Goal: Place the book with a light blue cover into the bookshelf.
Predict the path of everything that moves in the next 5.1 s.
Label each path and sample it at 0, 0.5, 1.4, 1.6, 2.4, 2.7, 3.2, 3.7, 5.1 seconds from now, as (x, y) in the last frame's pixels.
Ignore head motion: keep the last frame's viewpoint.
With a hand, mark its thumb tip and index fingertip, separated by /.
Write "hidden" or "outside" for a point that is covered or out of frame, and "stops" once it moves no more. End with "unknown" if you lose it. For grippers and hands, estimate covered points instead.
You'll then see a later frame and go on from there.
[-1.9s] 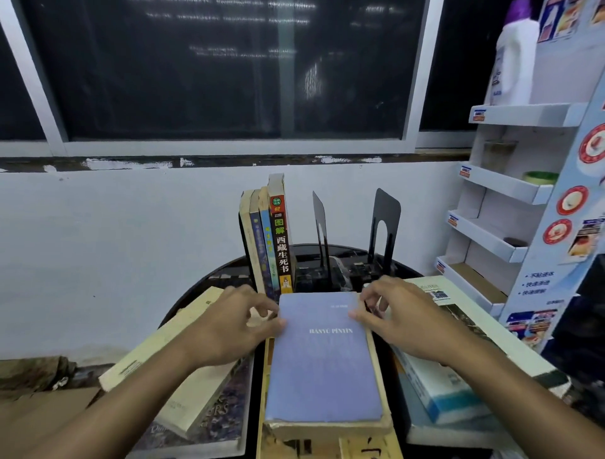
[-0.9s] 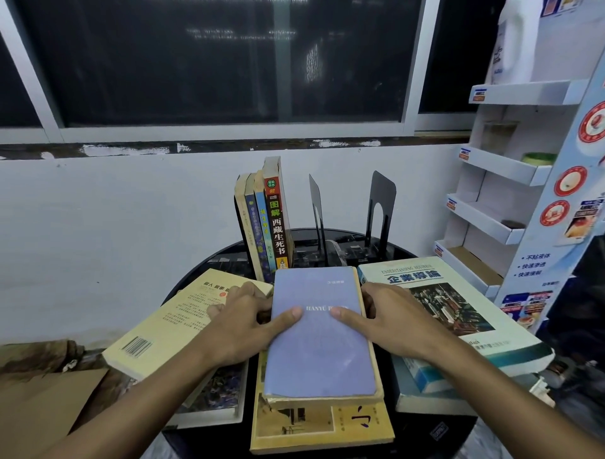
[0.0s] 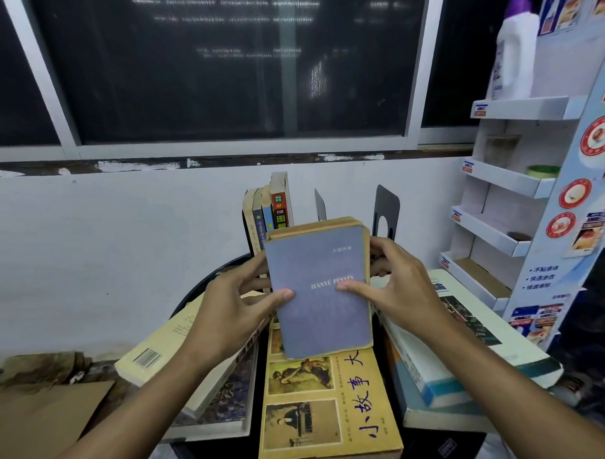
thick lavender-blue dictionary: (320, 289) (327, 292) (402, 314) (399, 309) (338, 235) (319, 234) (301, 231) (302, 240) (298, 246)
left hand: (289, 292)/(284, 247) (316, 293)/(302, 247) (417, 340)/(383, 282) (417, 338)/(376, 277) (289, 211)/(286, 178) (284, 216)/(282, 185) (281, 215)/(278, 183) (282, 215)/(278, 183) (282, 221)/(276, 183)
right hand: (338, 286)/(355, 244) (317, 276)/(342, 242) (393, 265)/(438, 279) (389, 260)/(431, 272) (337, 198)/(369, 205) (315, 198)/(344, 203) (297, 203)/(321, 203) (294, 214)/(318, 212) (301, 245)/(307, 200)

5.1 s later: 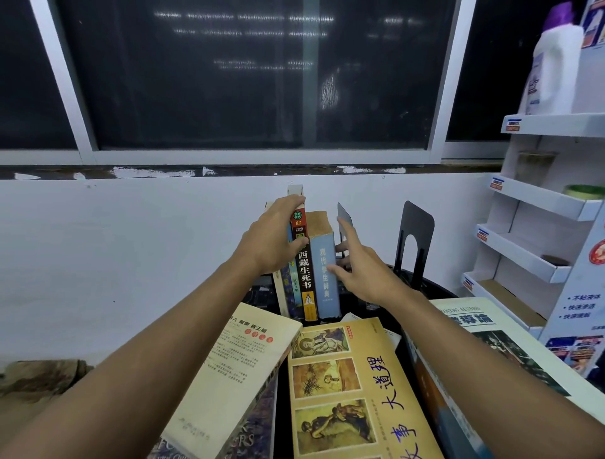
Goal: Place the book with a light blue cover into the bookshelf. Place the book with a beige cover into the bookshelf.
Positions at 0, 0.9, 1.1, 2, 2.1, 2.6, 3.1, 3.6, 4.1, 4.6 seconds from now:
beige paperback book: (232, 379) (212, 388) (213, 384) (214, 376) (222, 362) (306, 294) (388, 275) (396, 273) (372, 254) (347, 239)
left hand: (308, 238)/(302, 197) (240, 337)/(235, 307) (226, 349)/(211, 323) (231, 350)/(208, 323) (237, 341)/(212, 308) (318, 281)/(295, 243) (375, 269)/(364, 230) (329, 240)/(333, 223) (314, 243)/(314, 233) (316, 243)/(316, 230)
right hand: (327, 265)/(335, 216) (273, 341)/(298, 342) (267, 345)/(284, 350) (264, 331)/(287, 298) (268, 320)/(286, 291) (339, 242)/(358, 232) (399, 223)/(417, 212) (398, 225)/(414, 216) (370, 210)/(386, 201) (348, 202)/(361, 192)

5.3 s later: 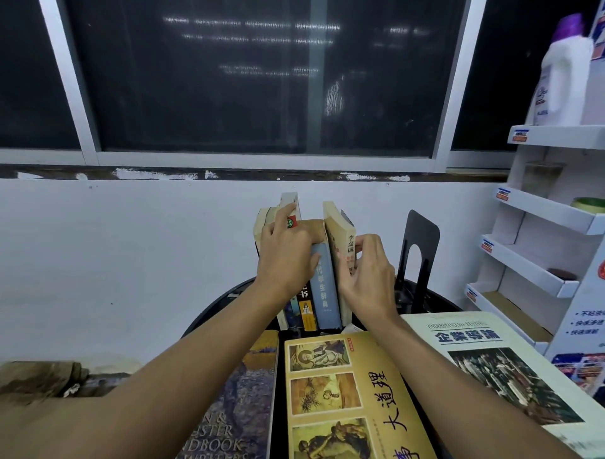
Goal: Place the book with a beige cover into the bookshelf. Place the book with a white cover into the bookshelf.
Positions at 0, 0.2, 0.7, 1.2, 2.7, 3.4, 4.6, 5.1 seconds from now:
beige paperback book: (342, 260) (345, 265) (344, 268) (343, 270) (373, 261) stops
white business textbook with teal trim: (501, 386) (501, 386) (501, 386) (501, 386) (501, 386) (541, 400) (535, 312) (573, 324)
left hand: (318, 253)/(317, 240) (319, 253)/(317, 239) (319, 252)/(319, 238) (323, 252)/(324, 237) (418, 317)/(402, 298) (448, 342)/(408, 358) (421, 274)/(414, 243) (474, 305)/(462, 262)
right hand: (341, 254)/(353, 249) (343, 256)/(355, 252) (344, 270)/(344, 222) (347, 278)/(337, 223) (457, 314)/(456, 296) (502, 341)/(523, 355) (525, 270)/(536, 256) (517, 275)/(530, 255)

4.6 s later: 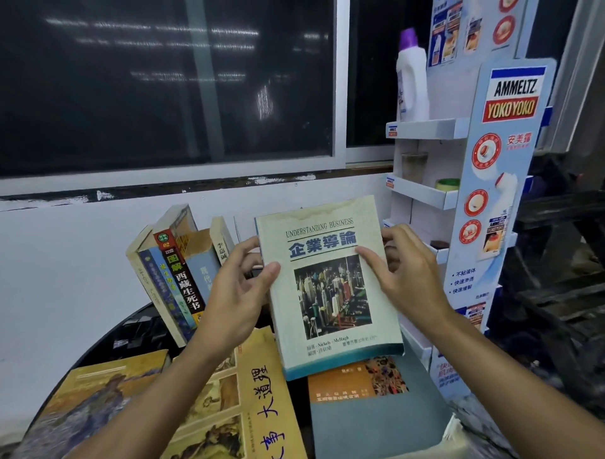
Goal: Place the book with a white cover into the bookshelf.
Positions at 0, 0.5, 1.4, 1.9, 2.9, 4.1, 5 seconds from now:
white business textbook with teal trim: (329, 289) (329, 292) (341, 296) (314, 283) (258, 257) (253, 260) (245, 263)
left hand: (273, 269)/(268, 241) (301, 290)/(289, 254) (364, 334)/(334, 273) (262, 268)/(264, 235) (223, 260)/(222, 234) (223, 261)/(223, 229) (226, 260)/(225, 231)
right hand: (360, 251)/(371, 237) (340, 258)/(354, 238) (344, 240)/(368, 239) (316, 223)/(337, 224) (259, 225)/(271, 224) (254, 234)/(267, 232) (247, 269)/(235, 216)

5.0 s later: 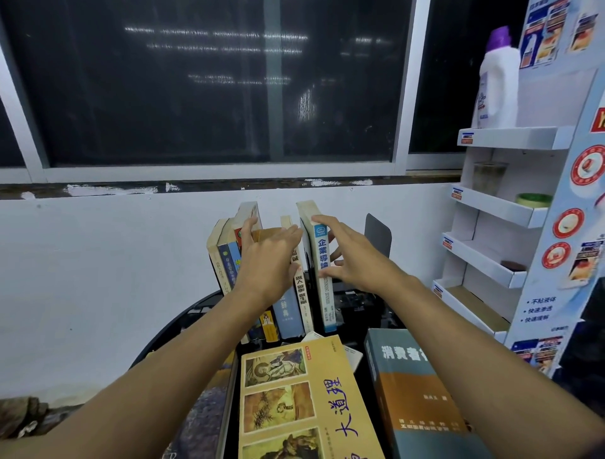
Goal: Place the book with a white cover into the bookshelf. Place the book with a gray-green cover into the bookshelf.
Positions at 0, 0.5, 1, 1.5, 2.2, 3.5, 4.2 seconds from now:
gray-green book with orange band: (423, 396) (423, 396) (423, 396) (448, 414) (439, 417) (436, 335) (419, 318)
left hand: (298, 262)/(300, 231) (298, 261)/(301, 228) (317, 262)/(317, 229) (391, 337)/(376, 313) (396, 345)/(372, 352) (406, 304)/(378, 249) (394, 324)/(372, 267)
right hand: (318, 273)/(312, 217) (320, 273)/(316, 218) (340, 276)/(338, 224) (438, 331)/(440, 309) (454, 354)/(466, 356) (483, 302)/(507, 259) (468, 296)/(513, 253)

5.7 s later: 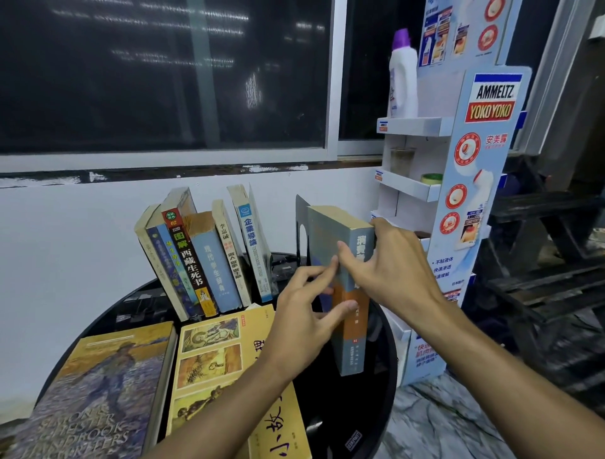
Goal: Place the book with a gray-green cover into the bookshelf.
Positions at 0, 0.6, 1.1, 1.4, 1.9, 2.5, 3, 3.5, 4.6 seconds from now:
gray-green book with orange band: (340, 287) (316, 266) (288, 241) (276, 228) (269, 235) (270, 238) (270, 238) stops
left hand: (354, 303)/(336, 254) (264, 236)/(260, 201) (252, 227)/(246, 193) (250, 226)/(245, 193) (248, 227)/(247, 193) (251, 227)/(249, 192) (251, 226)/(249, 192) (251, 226)/(250, 195) (245, 237)/(240, 200)
right hand: (340, 239)/(365, 240) (317, 216)/(341, 220) (287, 196)/(308, 198) (272, 191)/(292, 192) (267, 213)/(284, 206) (269, 212)/(282, 190) (274, 233)/(273, 193) (267, 232)/(265, 192) (261, 247)/(269, 192)

